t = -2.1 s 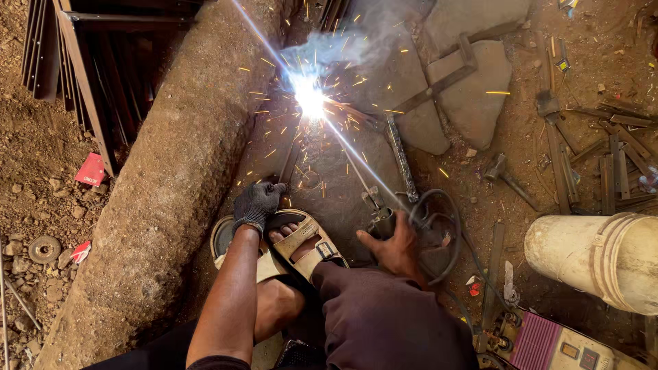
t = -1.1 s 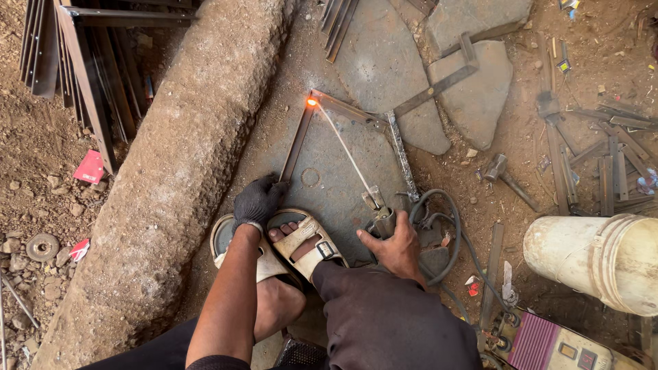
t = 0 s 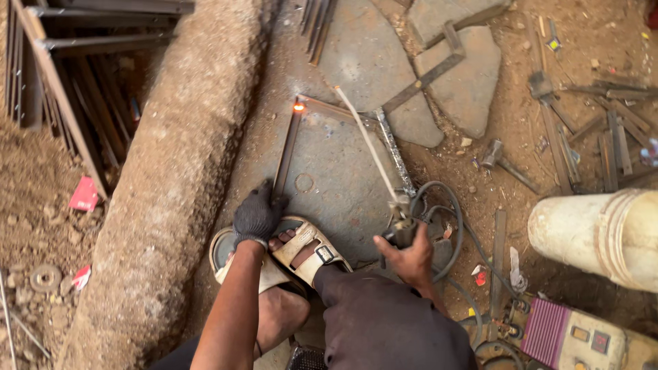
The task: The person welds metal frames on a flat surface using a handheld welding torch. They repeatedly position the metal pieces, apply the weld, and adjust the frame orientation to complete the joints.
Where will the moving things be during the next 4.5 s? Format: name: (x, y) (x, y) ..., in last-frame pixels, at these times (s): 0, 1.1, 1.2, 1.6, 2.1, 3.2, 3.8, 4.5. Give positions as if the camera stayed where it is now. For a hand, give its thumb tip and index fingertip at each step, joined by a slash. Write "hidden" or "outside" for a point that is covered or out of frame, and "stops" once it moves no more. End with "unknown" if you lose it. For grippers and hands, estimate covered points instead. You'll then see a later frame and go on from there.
welding electrode holder with rod: (402, 228) (461, 203) (460, 203) (459, 225) (451, 249) (428, 219) stops
L-shaped angle iron bracket: (297, 114) (329, 95) (329, 97) (338, 105) (385, 109) (382, 118) (383, 116) (379, 122)
left hand: (284, 198)/(269, 180) (293, 168)/(305, 179) (291, 165)/(306, 178) (304, 174)/(312, 181) (357, 177)/(349, 168) (354, 179)/(353, 178) (353, 181)/(351, 175) (351, 184)/(349, 178)
right hand: (379, 239)/(405, 225) (442, 204)/(461, 199) (441, 204)/(460, 200) (437, 228)/(461, 217) (424, 250)/(449, 247) (405, 227)/(438, 216) stops

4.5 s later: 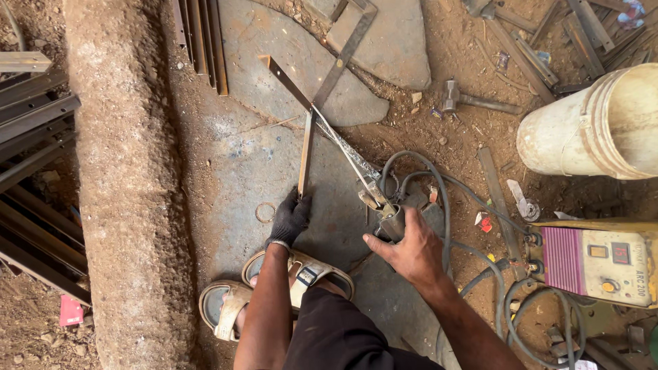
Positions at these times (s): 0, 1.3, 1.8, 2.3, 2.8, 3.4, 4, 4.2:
left hand: (309, 197)/(308, 189) (310, 200)/(307, 193) (311, 200)/(308, 189) (311, 201)/(308, 191) (312, 200)/(310, 195) (311, 201)/(307, 190) (312, 202)/(311, 200) (312, 202)/(311, 202)
right hand: (366, 239)/(400, 209) (367, 233)/(393, 218) stops

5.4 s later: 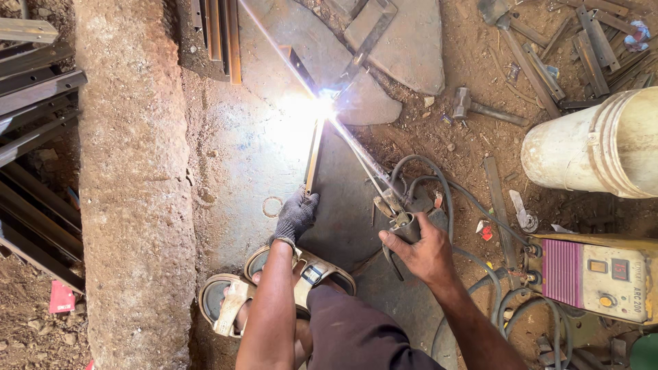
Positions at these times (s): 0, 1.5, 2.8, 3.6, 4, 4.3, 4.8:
welding electrode holder with rod: (402, 223) (413, 188) (404, 181) (396, 180) (398, 188) (403, 185) (384, 179)
L-shaped angle iron bracket: (320, 120) (290, 72) outside outside outside outside outside
nested bunch of metal brackets: (211, 28) (211, 28) (211, 28) outside outside outside outside
left hand: (317, 196)/(315, 198) (296, 169)/(282, 165) (237, 26)/(203, 7) (232, 57)/(222, 63) (217, 63)/(177, 41) (213, 50)/(168, 42) (154, 139)/(119, 125)
right hand: (384, 236)/(402, 222) (392, 192)/(411, 181) (384, 188)/(402, 178) (376, 188)/(397, 169) (380, 195)/(398, 180) (383, 191)/(401, 177) (366, 186)/(380, 178)

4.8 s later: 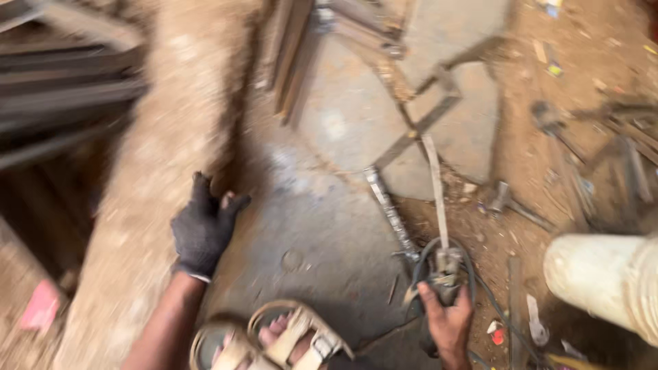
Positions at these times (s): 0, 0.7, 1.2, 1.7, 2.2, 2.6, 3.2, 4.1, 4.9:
welding electrode holder with rod: (445, 282) (473, 285) (459, 267) (427, 222) (450, 223) (447, 264) (422, 229) (400, 306) (363, 276)
L-shaped angle iron bracket: (21, 157) outside outside (271, 172) (279, 168) (273, 172) (265, 169) (276, 176) (273, 176)
left hand: (233, 194)/(199, 171) (48, 272)/(38, 280) (98, 281)/(110, 277) (270, 223)/(264, 231) (279, 249)/(255, 238) (269, 252)/(249, 238) (261, 256)/(244, 244) (259, 266)/(235, 253) (268, 271)/(251, 251)
right hand: (425, 284)/(439, 278) (444, 284)/(463, 286) (438, 276)/(459, 273) (417, 234)/(436, 227) (443, 239)/(458, 229) (445, 281)/(465, 256) (419, 251)/(439, 231) (406, 324)/(399, 299) (366, 289)/(360, 272)

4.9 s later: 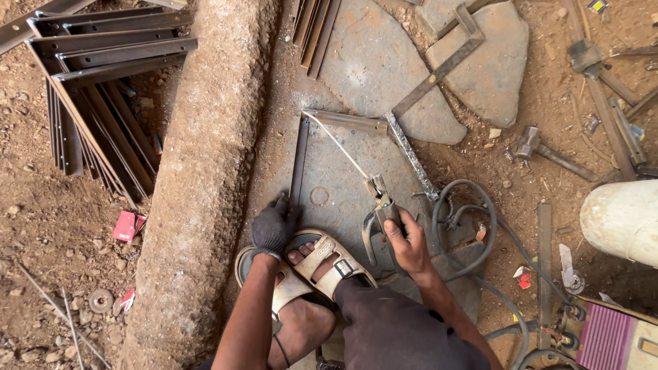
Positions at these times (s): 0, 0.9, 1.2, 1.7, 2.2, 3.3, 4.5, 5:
welding electrode holder with rod: (387, 211) (371, 222) (380, 218) (367, 226) (390, 216) (383, 218) (375, 223) (368, 228)
right hand: (388, 221)/(385, 209) (372, 233)/(377, 212) (381, 226)/(379, 213) (370, 237)/(376, 215) (389, 226)/(385, 213) (383, 228)/(380, 214) (376, 233)/(376, 217) (369, 238)/(371, 220)

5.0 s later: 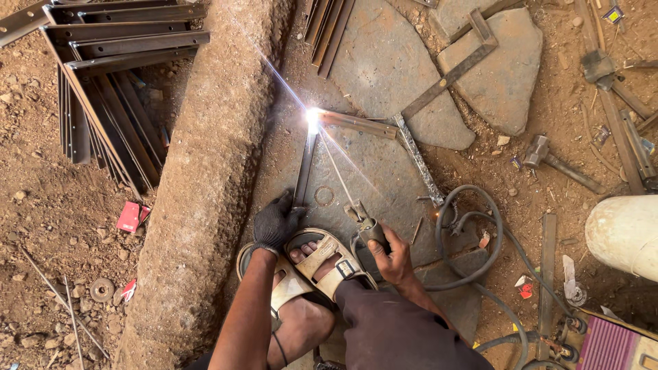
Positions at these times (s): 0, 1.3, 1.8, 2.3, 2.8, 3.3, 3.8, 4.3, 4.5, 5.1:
left hand: (303, 209)/(292, 189) (304, 210)/(293, 193) (302, 211)/(293, 192) (303, 210)/(295, 193) (303, 208)/(295, 193) (304, 209)/(295, 192) (305, 210)/(297, 199) (303, 211)/(297, 204) (304, 209)/(300, 200) (305, 209)/(295, 192)

